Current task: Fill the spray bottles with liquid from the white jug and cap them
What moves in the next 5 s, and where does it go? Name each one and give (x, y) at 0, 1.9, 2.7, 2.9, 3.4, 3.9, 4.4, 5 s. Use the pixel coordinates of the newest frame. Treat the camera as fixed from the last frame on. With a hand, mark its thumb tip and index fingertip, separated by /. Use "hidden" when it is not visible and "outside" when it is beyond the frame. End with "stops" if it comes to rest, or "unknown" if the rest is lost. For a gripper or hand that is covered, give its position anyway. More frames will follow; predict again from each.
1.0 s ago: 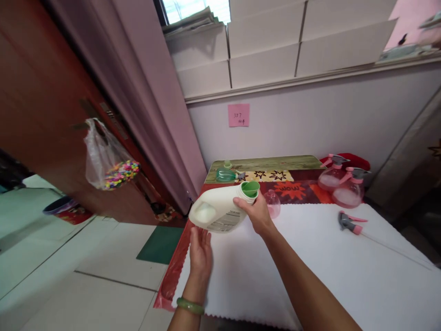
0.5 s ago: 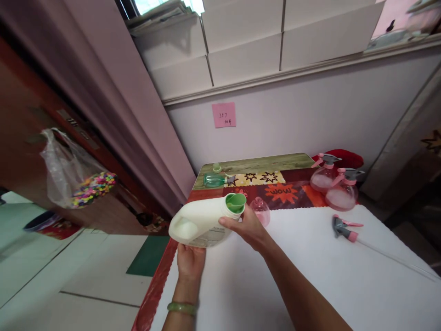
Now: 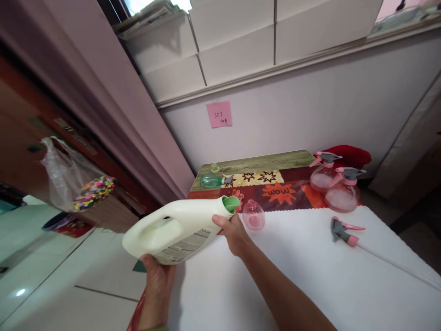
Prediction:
white jug with green spout: (181, 230) (185, 219) stops
left hand: (142, 257)/(160, 228) (164, 231)/(162, 222) unknown
right hand: (213, 216)/(209, 206) (238, 202)/(231, 198) stops

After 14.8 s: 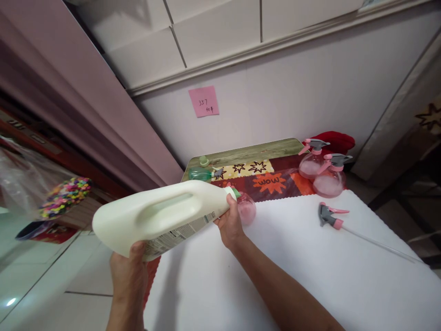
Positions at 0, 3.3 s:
left hand: (152, 231)/(138, 218) (147, 234)/(136, 228)

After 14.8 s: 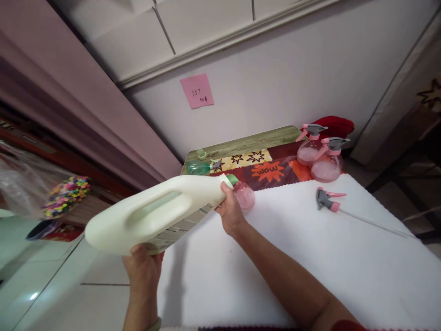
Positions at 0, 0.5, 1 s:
white jug with green spout: (160, 213) (151, 222) (150, 222)
right hand: (223, 183)/(215, 180) (154, 224)/(165, 192) (148, 217)/(157, 189)

